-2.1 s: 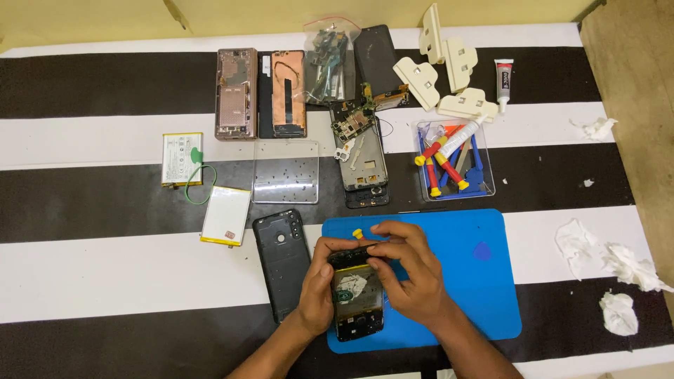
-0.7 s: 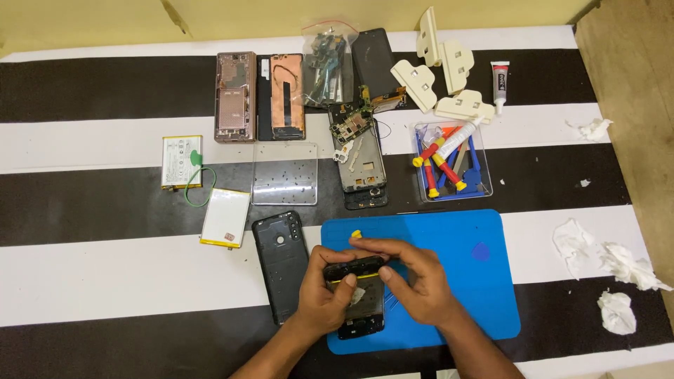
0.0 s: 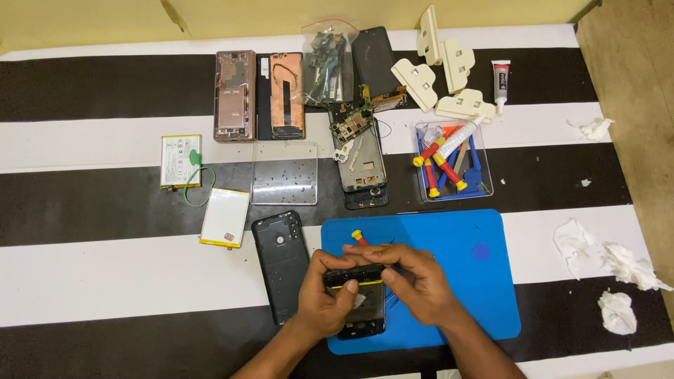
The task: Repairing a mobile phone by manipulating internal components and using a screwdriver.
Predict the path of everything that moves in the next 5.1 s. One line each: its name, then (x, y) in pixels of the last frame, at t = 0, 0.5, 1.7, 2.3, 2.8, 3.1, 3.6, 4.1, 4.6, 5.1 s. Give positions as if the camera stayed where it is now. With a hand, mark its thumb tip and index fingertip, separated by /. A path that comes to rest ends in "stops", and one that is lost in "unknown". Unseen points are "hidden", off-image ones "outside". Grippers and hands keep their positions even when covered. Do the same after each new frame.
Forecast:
left hand: (354, 282)/(350, 269) (355, 282)/(352, 269) (347, 266)/(358, 256) (350, 277)/(358, 261) (362, 288)/(358, 271) (352, 289)/(360, 273) (358, 274)/(370, 243) (360, 273)/(367, 238) (350, 260)/(364, 243) (343, 273)/(362, 234)
right hand: (381, 272)/(364, 256) (383, 272)/(367, 262) (376, 260)/(370, 249) (377, 269)/(372, 257) (379, 281)/(380, 272) (379, 281)/(379, 270) (379, 260)/(380, 251) (377, 256)/(377, 250) (372, 260)/(372, 247) (378, 257)/(371, 246)

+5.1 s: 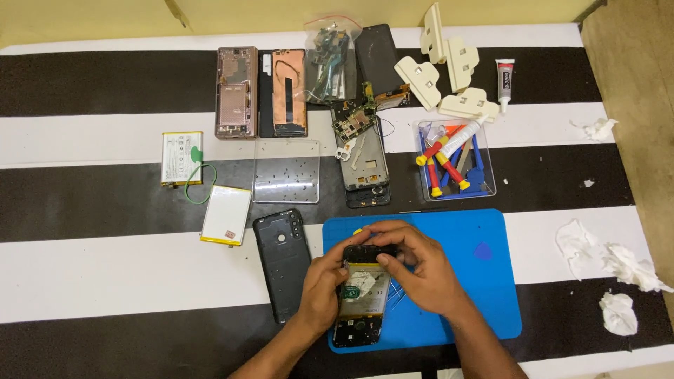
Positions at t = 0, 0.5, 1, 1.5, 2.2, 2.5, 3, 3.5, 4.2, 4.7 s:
opened phone with exposed battery: (363, 295) (368, 299) (363, 297) (361, 292) (364, 301) (364, 297) (306, 299) (202, 313) (268, 250) (358, 311)
red and yellow screwdriver: (358, 233) (358, 233) (358, 233) (358, 233) (358, 233) (358, 233) (358, 233) (377, 245) (434, 246) (459, 251)
left hand: (346, 271)/(365, 233) (360, 266)/(370, 237) (346, 254)/(359, 233) (351, 254)/(359, 229) (354, 275)/(356, 262) (361, 270)/(352, 241) (285, 250)/(286, 247) (154, 263)/(186, 248) (238, 208)/(254, 190) (361, 268)/(364, 263)
right hand: (380, 256)/(373, 244) (374, 259)/(379, 250) (388, 262)/(374, 241) (384, 251)/(380, 245) (380, 274)/(384, 268) (384, 269)/(370, 253) (392, 244)/(387, 232) (367, 253)/(376, 227) (434, 245)/(454, 221) (457, 252)/(483, 232)

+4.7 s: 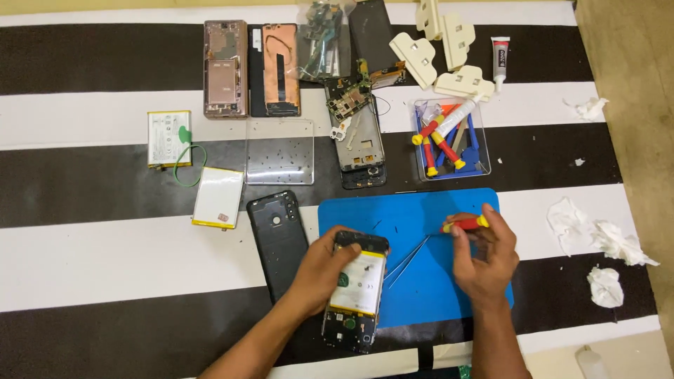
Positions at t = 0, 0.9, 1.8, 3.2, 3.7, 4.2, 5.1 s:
red and yellow screwdriver: (459, 225) (468, 217) (464, 216) (460, 221) (466, 221) (450, 201) (447, 202)
right hand: (454, 229)/(481, 208) (464, 220)/(495, 197) (457, 221)/(488, 198) (451, 225)/(480, 205) (463, 223)/(504, 202) (444, 204)/(471, 173) (423, 269)/(420, 261)

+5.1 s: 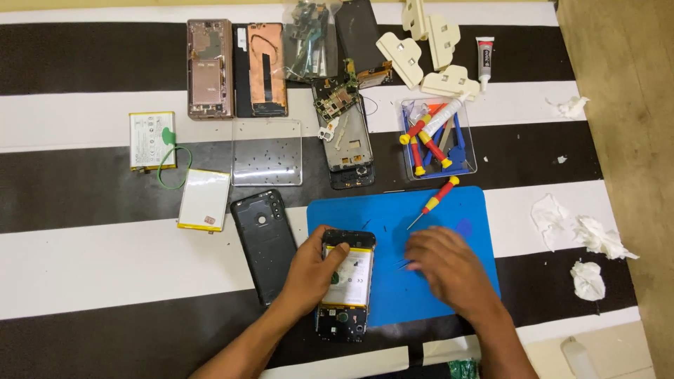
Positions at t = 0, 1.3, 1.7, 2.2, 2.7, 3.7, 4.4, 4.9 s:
opened phone with exposed battery: (347, 285) (352, 294) (352, 294) (351, 294) (352, 295) (352, 294) (352, 300) (350, 300)
metal tweezers: hidden (413, 232) (407, 241) (410, 225) (412, 246) (408, 245) (369, 245) (366, 247)
left hand: (346, 245)/(344, 247) (358, 254)/(354, 256) (360, 255)/(356, 257) (359, 255)/(354, 257) (358, 254)/(356, 255) (359, 254)/(355, 256) (366, 261)/(357, 266) (362, 261)/(357, 266)
right hand: (411, 268)/(408, 260) (425, 231)/(416, 230) (411, 244)/(409, 237) (416, 230)/(410, 224) (420, 250)/(415, 246) (416, 249)/(412, 247) (370, 240)/(367, 243) (368, 239)/(368, 245)

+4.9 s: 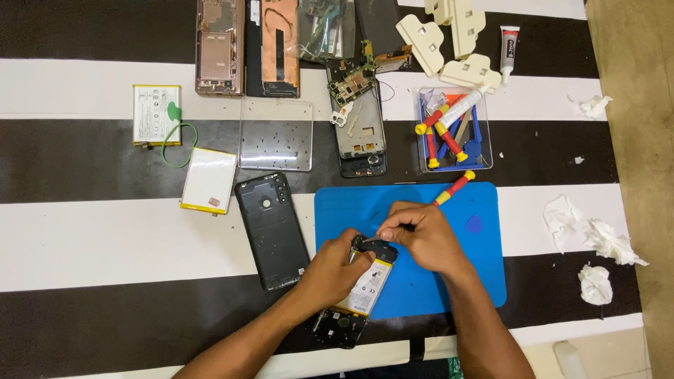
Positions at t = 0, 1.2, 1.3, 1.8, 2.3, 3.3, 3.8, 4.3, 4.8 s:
metal tweezers: (376, 238) (373, 236) (373, 236) (373, 236) (378, 234) (386, 218) (385, 219) (384, 219) (387, 215)
right hand: (377, 230)/(377, 236) (379, 228)/(376, 234) (380, 225)/(375, 232) (379, 225)/(375, 233) (383, 225)/(379, 231) (392, 212)/(390, 222) (393, 215)/(389, 217) stops

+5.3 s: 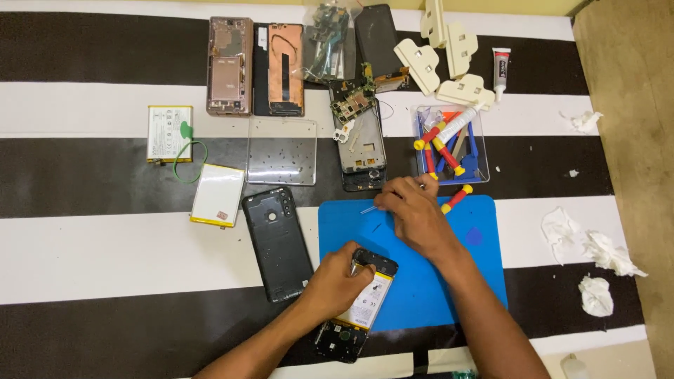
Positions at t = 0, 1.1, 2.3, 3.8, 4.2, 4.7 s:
metal tweezers: (373, 208) (373, 209) (361, 213) (348, 215) (356, 214) (388, 246)
left hand: (375, 266)/(369, 265) (377, 265)/(369, 267) (377, 274)/(373, 271) (382, 280)/(375, 277) (379, 278)/(374, 277) (374, 265)/(375, 265)
right hand: (390, 200)/(376, 203) (385, 204)/(372, 202) (372, 212)/(362, 205) (358, 210)/(353, 208) (365, 208)/(359, 208) (398, 238)/(388, 241)

